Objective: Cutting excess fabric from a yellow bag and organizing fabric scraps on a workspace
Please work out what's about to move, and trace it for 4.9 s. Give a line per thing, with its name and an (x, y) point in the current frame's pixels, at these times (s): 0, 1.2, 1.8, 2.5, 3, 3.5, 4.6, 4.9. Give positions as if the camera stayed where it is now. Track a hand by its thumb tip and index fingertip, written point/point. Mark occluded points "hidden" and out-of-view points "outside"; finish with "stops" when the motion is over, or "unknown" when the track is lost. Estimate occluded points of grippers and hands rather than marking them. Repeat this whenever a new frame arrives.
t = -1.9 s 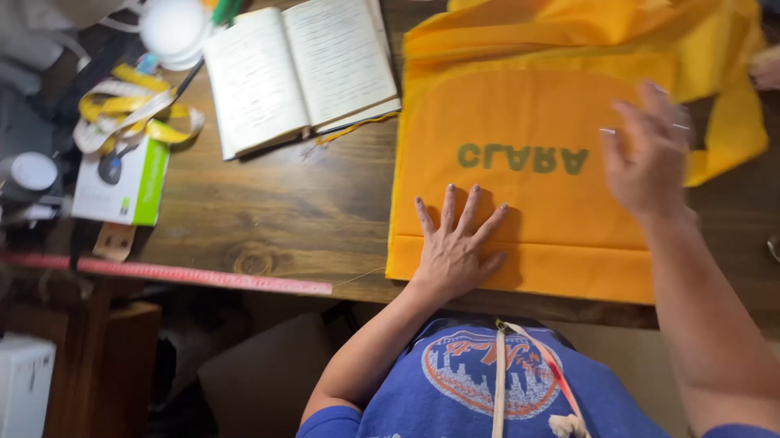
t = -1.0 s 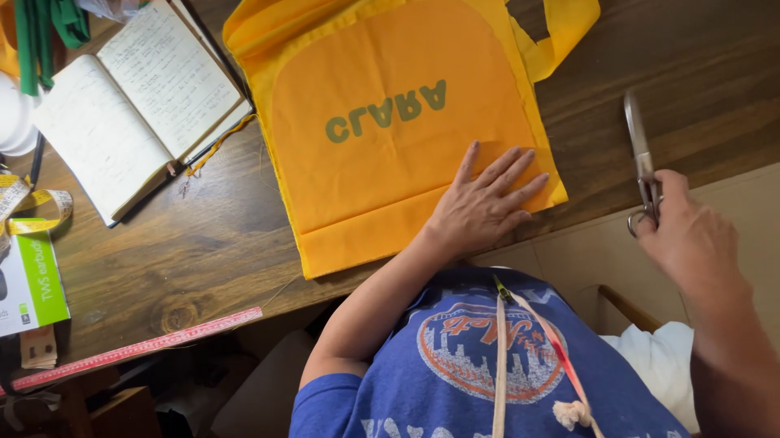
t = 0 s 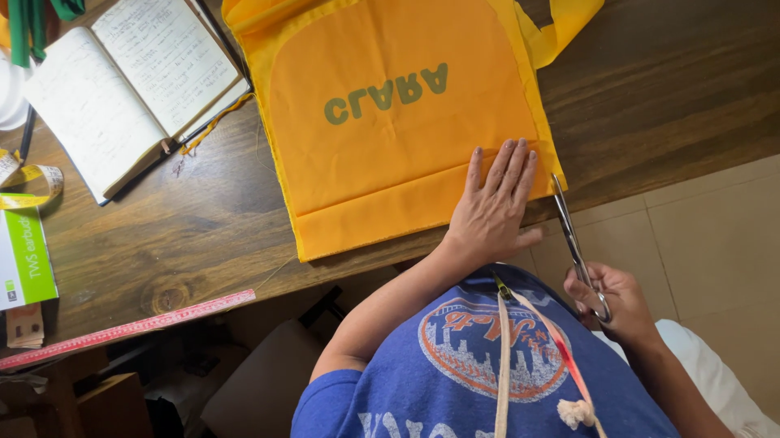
metal scissors: (575, 249) (565, 207) (561, 195) (560, 173) (557, 160) (556, 138) (538, 92) (543, 90)
left hand: (542, 233)/(534, 155) (541, 234)/(526, 150) (501, 142)/(498, 98) (508, 148)/(492, 94) (508, 143)/(491, 95) (510, 139)/(485, 90) (459, 93)/(441, 43) (456, 86)/(445, 49)
right hand: (566, 280)/(571, 289) (557, 229)/(553, 238) (553, 219)/(553, 225) (551, 200)/(562, 213) (541, 182)/(559, 204) (539, 163)/(559, 179) (528, 120)/(553, 136) (534, 113)/(552, 135)

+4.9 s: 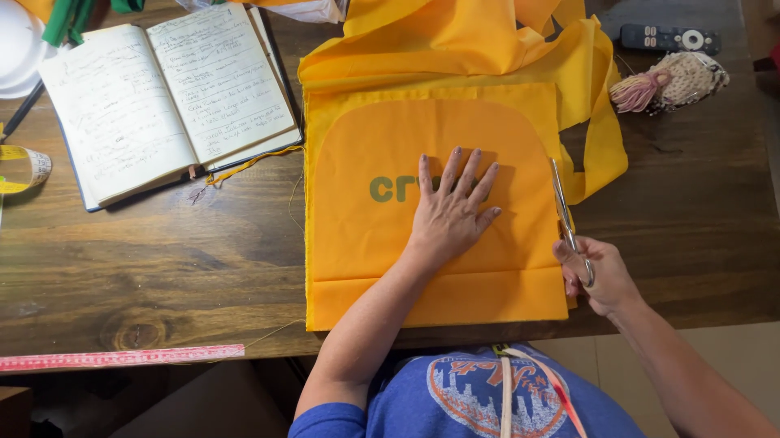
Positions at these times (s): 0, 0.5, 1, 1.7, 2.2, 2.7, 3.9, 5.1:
metal scissors: (567, 224) (570, 207) (571, 193) (570, 156) (573, 150) (573, 126) (532, 83) (501, 78)
left hand: (502, 207)/(495, 168) (505, 205)/(497, 163) (506, 206)/(497, 163) (500, 196)/(488, 148) (471, 157)/(440, 117) (471, 154)/(435, 116) (467, 152)/(431, 115) (469, 153)/(422, 111)
right hand: (555, 241)/(564, 262) (557, 223)/(565, 240) (557, 210)/(572, 224) (567, 168)/(570, 185) (577, 173)/(584, 180) (584, 149)/(591, 154) (554, 103)/(563, 98) (524, 97)/(528, 93)

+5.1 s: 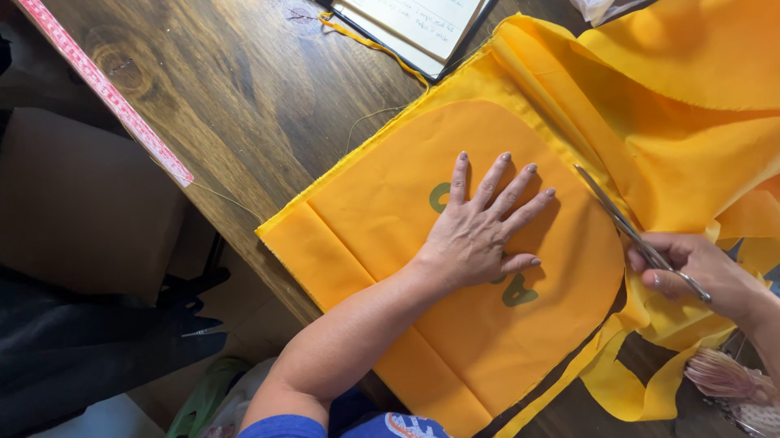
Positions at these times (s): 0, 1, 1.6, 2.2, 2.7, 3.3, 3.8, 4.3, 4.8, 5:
metal scissors: (639, 240) (619, 208) (601, 182) (590, 157) (588, 147) (585, 117) (580, 102) (601, 115) (425, 310) (344, 400)
left hand: (540, 266)/(552, 192) (537, 267)/(536, 176) (540, 266)/(535, 173) (533, 232)/(494, 147) (532, 226)/(491, 144) (531, 224)/(497, 142) (533, 225)/(499, 140) (533, 222)/(496, 141) (328, 189)/(326, 169) (265, 214)/(272, 205)
right hand: (637, 280)/(639, 276) (615, 248)/(628, 246) (595, 220)/(615, 222) (588, 197)/(617, 194) (591, 186)/(616, 184) (603, 159)/(608, 147) (601, 144)/(591, 127) (627, 164)/(639, 139) unknown

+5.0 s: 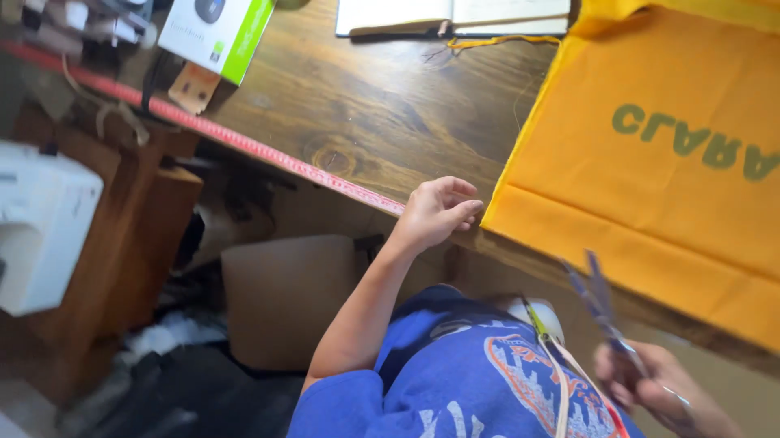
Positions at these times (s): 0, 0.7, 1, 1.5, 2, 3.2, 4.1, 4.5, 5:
metal scissors: (615, 335) (465, 279) (461, 274) (465, 303) (468, 275) (472, 246) (486, 215) (494, 205) (500, 190)
orange-yellow CLARA bag panel: (670, 164) (664, 179) (656, 182) stops
large yellow fabric sheet: (682, 7) (579, 19) outside (572, 13) (570, 13) outside outside outside outside
left hand: (479, 202)/(476, 196) (479, 221)/(475, 228) (468, 225)/(469, 229) (475, 217)/(480, 219) (470, 222)/(472, 229) (466, 229)/(464, 236) (463, 233)/(459, 237) (462, 237)/(456, 240) (458, 239)/(454, 243)
right hand: (650, 393)/(606, 378) (444, 299)/(440, 308) (433, 283)/(434, 291) (437, 319)/(436, 320) (436, 288)/(439, 293) (446, 253)/(446, 272) (456, 215)/(464, 233) (467, 206)/(471, 226) (474, 190)/(476, 212)

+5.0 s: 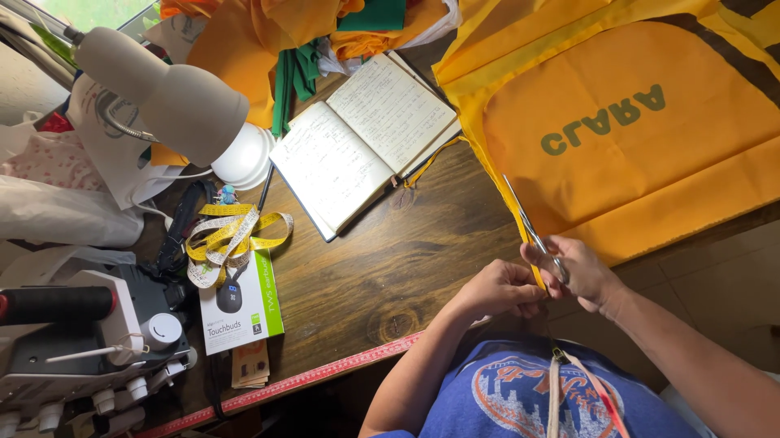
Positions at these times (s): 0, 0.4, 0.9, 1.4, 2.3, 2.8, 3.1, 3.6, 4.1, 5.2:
metal scissors: (534, 235) (533, 226) (527, 217) (529, 218) (517, 200) (514, 202) (510, 186) (509, 190) (499, 175) (496, 173)
orange-yellow CLARA bag panel: (618, 141) (621, 140) (616, 134) (611, 119) stops
large yellow fabric sheet: (530, 29) (530, 22) (535, 13) (525, 13) (536, 4) (543, 4) outside outside outside outside
left hand: (543, 294)/(542, 299) (542, 294)/(542, 300) (533, 296)/(534, 301) (505, 248)/(509, 249) (496, 187)/(501, 194) (486, 156)/(489, 164) (486, 158)/(489, 166) (485, 158)/(489, 167) (483, 156)/(485, 167) (471, 117)/(471, 120)
right hand: (519, 251)/(533, 264) (516, 243)/(531, 255) (517, 234)/(524, 243) (516, 237)/(529, 248) (498, 214)/(514, 229) (495, 215)/(510, 229) (497, 193)/(503, 214) (494, 200)/(506, 218) (479, 186)/(495, 206) (484, 181)/(491, 206)

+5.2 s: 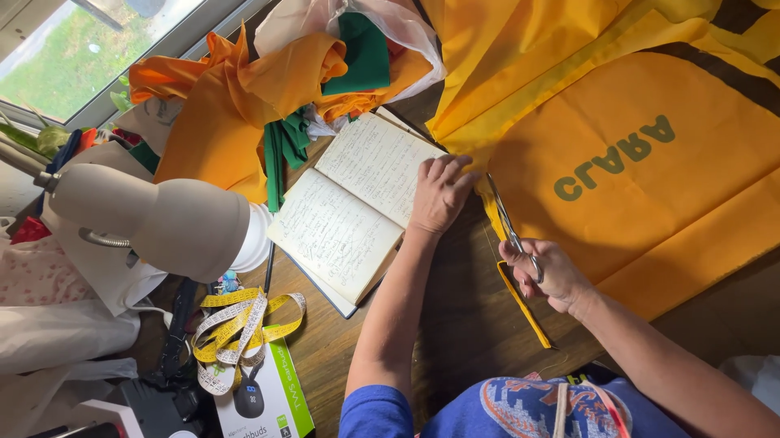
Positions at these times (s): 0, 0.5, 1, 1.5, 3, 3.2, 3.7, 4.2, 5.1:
metal scissors: (511, 231) (612, 298) outside outside (544, 234) (546, 236) (538, 233) (528, 218) (514, 224)
large yellow fabric sheet: (536, 46) (531, 46) (537, 46) (526, 59) (525, 61) (526, 61) (529, 56) (523, 56) (522, 61)
left hand: (474, 177)/(474, 179) (475, 183)/(482, 175) (490, 223)/(528, 209) (527, 230)/(538, 217) (505, 217)/(499, 193) (508, 209)/(507, 193) (503, 198)/(507, 199) (499, 199)/(503, 200) (492, 204)/(496, 203)
right hand: (501, 243)/(510, 265) (598, 325)/(619, 320) (738, 226)/outside (766, 230)/outside (534, 250)/(554, 272) (536, 248)/(557, 271) (527, 247)/(545, 269) (519, 226)/(523, 250) (499, 234)/(513, 261)

